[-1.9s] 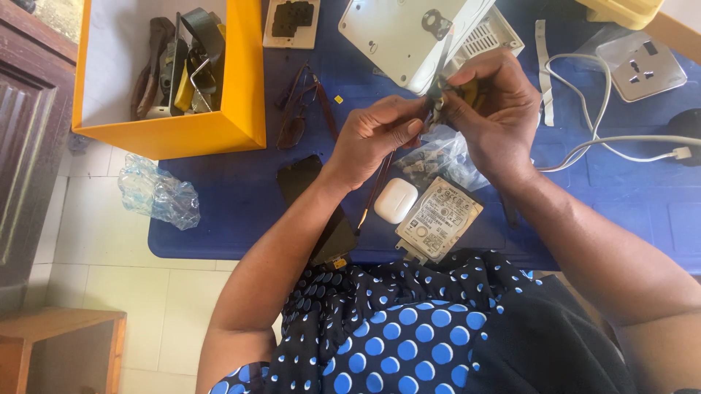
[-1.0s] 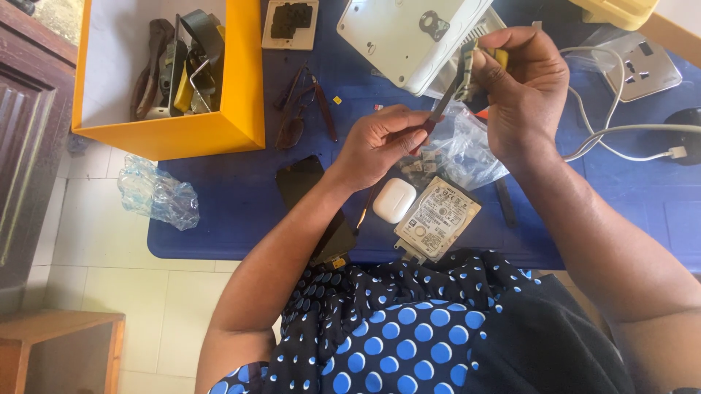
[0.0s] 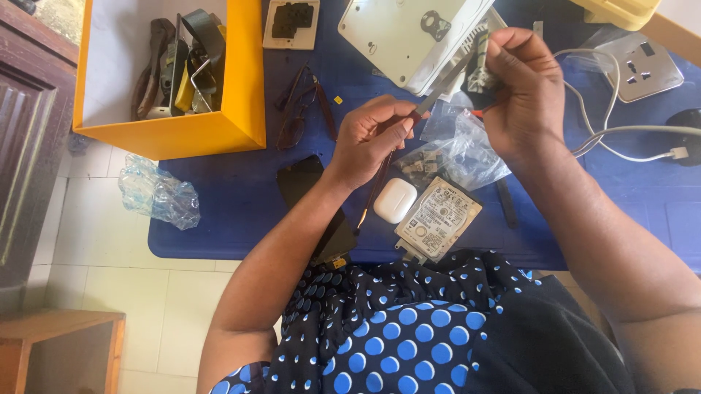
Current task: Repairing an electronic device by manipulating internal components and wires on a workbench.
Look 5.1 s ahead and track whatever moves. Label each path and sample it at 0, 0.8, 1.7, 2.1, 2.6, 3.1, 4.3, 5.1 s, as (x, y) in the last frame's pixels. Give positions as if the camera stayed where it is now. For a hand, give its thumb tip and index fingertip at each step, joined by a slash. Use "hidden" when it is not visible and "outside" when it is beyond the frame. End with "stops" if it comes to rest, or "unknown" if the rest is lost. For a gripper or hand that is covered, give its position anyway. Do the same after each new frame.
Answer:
thin flat metal tool: (440, 89) (432, 100) (439, 91) (437, 61) (440, 71) (436, 98) (432, 69) (386, 126)
yellow and black patterned cloth: (481, 70) (447, 97) (480, 74) (428, 101) (433, 113) (457, 102) (432, 123) (431, 147)
left hand: (410, 123)/(423, 116) (414, 125)/(423, 113) (413, 125)/(420, 117) (409, 113)/(414, 97) (416, 120)/(419, 111) (416, 125)/(423, 114) (408, 121)/(414, 115) (350, 102)/(353, 117)
right hand: (493, 46)/(500, 41) (453, 83)/(452, 80) (489, 49)/(497, 52) (436, 93)/(417, 83) (436, 97)/(436, 93) (463, 73)/(464, 75) (425, 107)/(423, 102) (411, 171)/(418, 149)

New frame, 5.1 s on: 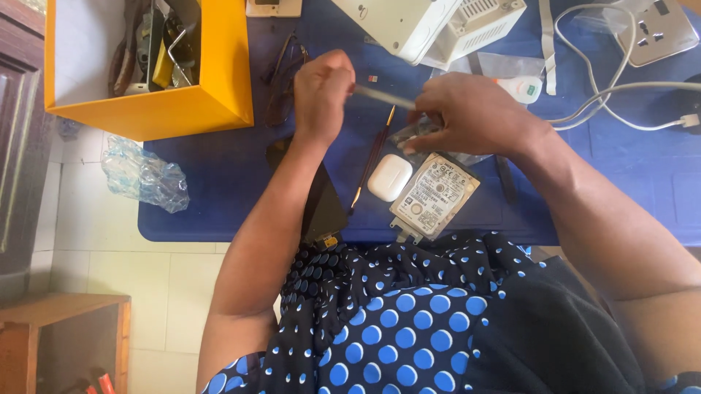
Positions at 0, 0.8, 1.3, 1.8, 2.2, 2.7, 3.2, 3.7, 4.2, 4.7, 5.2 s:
thin flat metal tool: (381, 96) (398, 140) (417, 139) (417, 139) (417, 139) (417, 139) (417, 139) (417, 139) (417, 139) (417, 139) hidden
yellow and black patterned cloth: (432, 120) (462, 86) (467, 96) (474, 83) (466, 108) (471, 125) (483, 123) (494, 121) (498, 113) (494, 114) (486, 132)
clear plastic zip bag: (436, 140) (440, 103) (439, 102) (436, 80) (433, 99) (428, 90) (440, 94) (448, 98) (456, 66) (453, 59) (395, 49)
bunch of screws and small metal parts: (412, 140) (420, 94) (428, 99) (424, 101) (425, 108) (424, 110) (438, 109) (450, 128) (451, 127) (437, 129) (437, 129)
left hand: (343, 73)/(347, 90) (381, 102)/(370, 108) (413, 114)/(416, 92) (411, 100)/(407, 80) (405, 102)/(398, 89) (398, 87)/(400, 79) (420, 89)/(425, 80) (447, 63)/(447, 38) (439, 78)/(432, 78) (430, 67)/(429, 63) (364, 33)/(373, 31)
right hand: (411, 147)/(418, 123) (425, 70)/(439, 71) (441, 57)/(447, 52) (453, 37)/(459, 40) (446, 56)/(440, 50) (462, 40)/(470, 37) (471, 34)/(477, 43) (451, 74)/(462, 77) (484, 39)/(486, 36) (475, 38)/(475, 28) (429, 83)/(429, 74)

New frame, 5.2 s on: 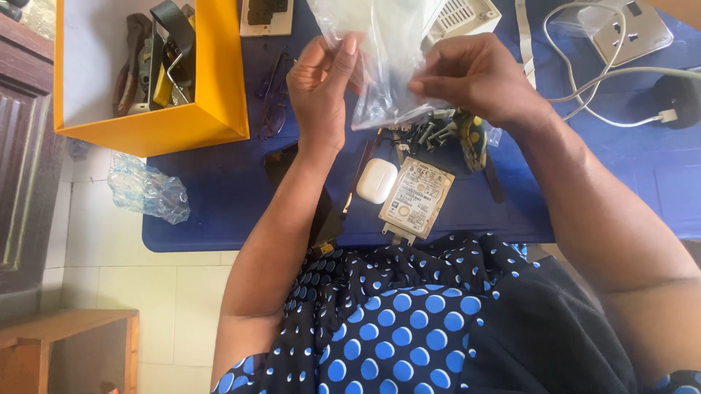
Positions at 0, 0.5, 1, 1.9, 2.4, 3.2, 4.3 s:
yellow and black patterned cloth: (471, 136) (454, 145) stops
clear plastic zip bag: (381, 60) (399, 57) (415, 49) (410, 59) (390, 83) (391, 97) (378, 102)
left hand: (350, 47)/(360, 45) (407, 83)/(401, 76) (382, 81)/(383, 91) (413, 108)/(418, 99) (368, 86)/(354, 84) (370, 99)/(382, 84) (360, 104)/(380, 79)
right hand: (416, 91)/(416, 82) (437, 70)/(425, 71) (423, 78)/(432, 66) (420, 73)/(437, 56) (424, 94)/(427, 71) (408, 107)/(431, 83) (406, 118)/(396, 109)

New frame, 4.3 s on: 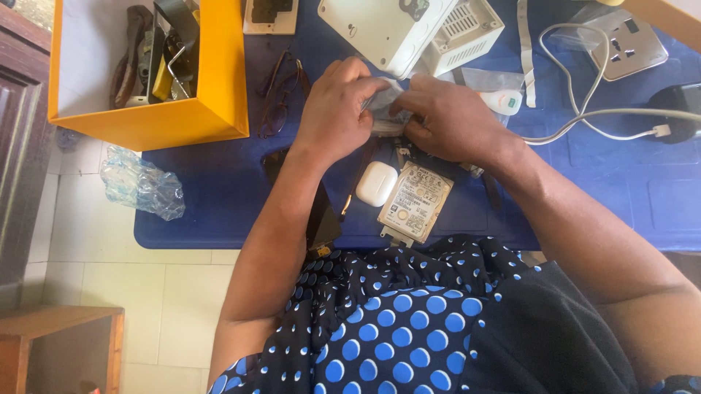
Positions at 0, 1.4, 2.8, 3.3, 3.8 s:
left hand: (364, 108)/(385, 85) (390, 80)/(366, 22) (397, 94)/(390, 44) (415, 114)/(382, 129) (422, 115)/(413, 113)
right hand: (408, 124)/(400, 114) (427, 84)/(466, 3) (441, 62)/(485, 0) (417, 92)/(431, 85) (421, 87)/(427, 82)

